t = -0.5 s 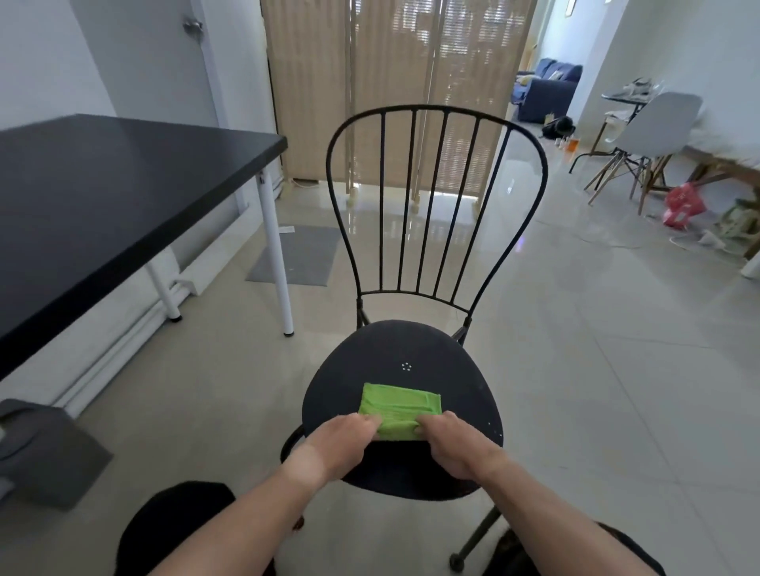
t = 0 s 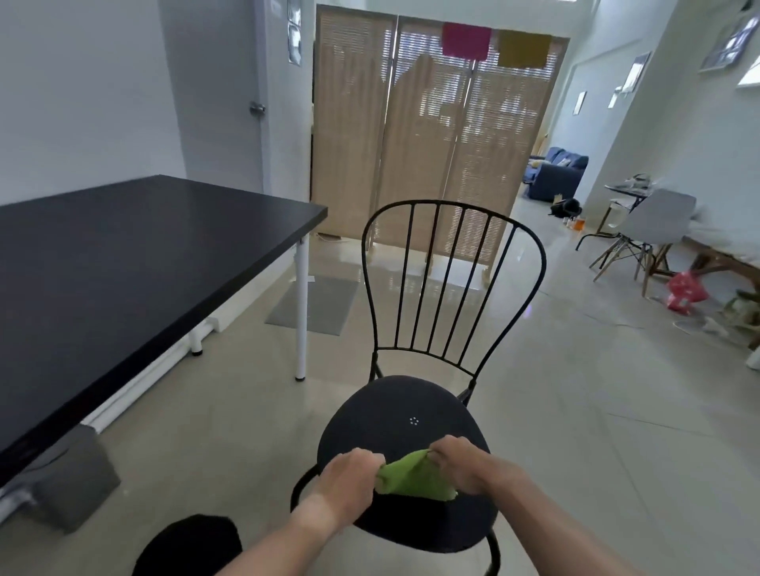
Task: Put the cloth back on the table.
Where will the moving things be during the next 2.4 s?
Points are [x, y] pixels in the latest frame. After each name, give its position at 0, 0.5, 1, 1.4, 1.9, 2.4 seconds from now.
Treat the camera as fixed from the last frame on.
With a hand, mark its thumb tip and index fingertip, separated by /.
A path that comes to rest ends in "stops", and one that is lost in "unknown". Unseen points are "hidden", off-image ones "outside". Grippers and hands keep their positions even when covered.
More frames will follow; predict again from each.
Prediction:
green cloth: [416, 476] [236, 347] outside outside outside outside
left hand: [362, 473]/[369, 481] [167, 322]/[170, 340] outside outside outside outside
right hand: [430, 454]/[433, 468] [266, 291]/[273, 310] outside outside outside/[3, 346] outside

